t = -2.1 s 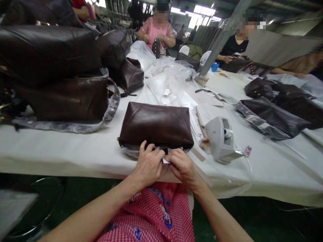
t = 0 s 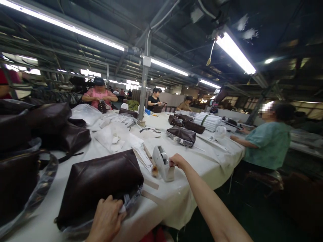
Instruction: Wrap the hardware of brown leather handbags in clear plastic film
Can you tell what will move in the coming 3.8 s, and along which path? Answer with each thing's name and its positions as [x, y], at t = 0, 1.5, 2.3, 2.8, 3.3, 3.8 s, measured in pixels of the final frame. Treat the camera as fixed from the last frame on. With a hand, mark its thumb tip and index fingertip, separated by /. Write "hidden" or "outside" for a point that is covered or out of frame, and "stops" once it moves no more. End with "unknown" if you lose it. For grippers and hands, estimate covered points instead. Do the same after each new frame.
brown leather handbag: [100, 188] [109, 179] stops
left hand: [121, 211]/[121, 215] [124, 210]/[121, 214] [123, 214]/[120, 215] [125, 210]/[120, 215] [124, 206]/[118, 214] [124, 202]/[118, 210]
right hand: [166, 155]/[167, 156] [132, 217]/[133, 225] [127, 212]/[125, 222] [126, 216]/[125, 221] [125, 216]/[130, 213] [127, 211]/[129, 217]

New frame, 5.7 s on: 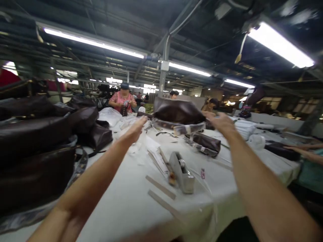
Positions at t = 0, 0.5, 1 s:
brown leather handbag: [179, 114] [176, 130] [176, 130]
left hand: [149, 124]/[148, 120] [86, 200]/[92, 190] [59, 237]/[64, 219]

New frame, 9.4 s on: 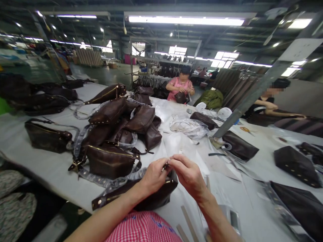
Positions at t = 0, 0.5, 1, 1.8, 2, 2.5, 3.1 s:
left hand: [170, 170]/[174, 166] [154, 157]/[157, 160] [149, 155]/[157, 160] [136, 145]/[135, 137] [159, 165]/[162, 164] [179, 180]/[177, 168] [171, 224]/[169, 228]
right hand: [173, 164]/[167, 160] [155, 171]/[156, 177] [157, 174]/[154, 175] [186, 161]/[182, 160] [190, 161]/[180, 161] [198, 173]/[192, 174] [222, 206]/[215, 210]

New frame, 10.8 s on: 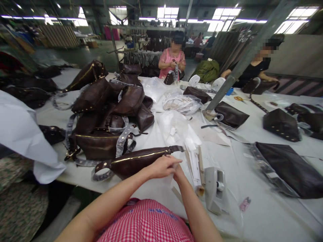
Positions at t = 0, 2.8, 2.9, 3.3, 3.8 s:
clear plastic film strip: [177, 151] [163, 165] [161, 163] [162, 155] [156, 159]
right hand: [164, 155]/[162, 156] [163, 159]/[170, 161] [165, 156]/[171, 159] [169, 150]/[172, 152] [163, 153]/[167, 154]

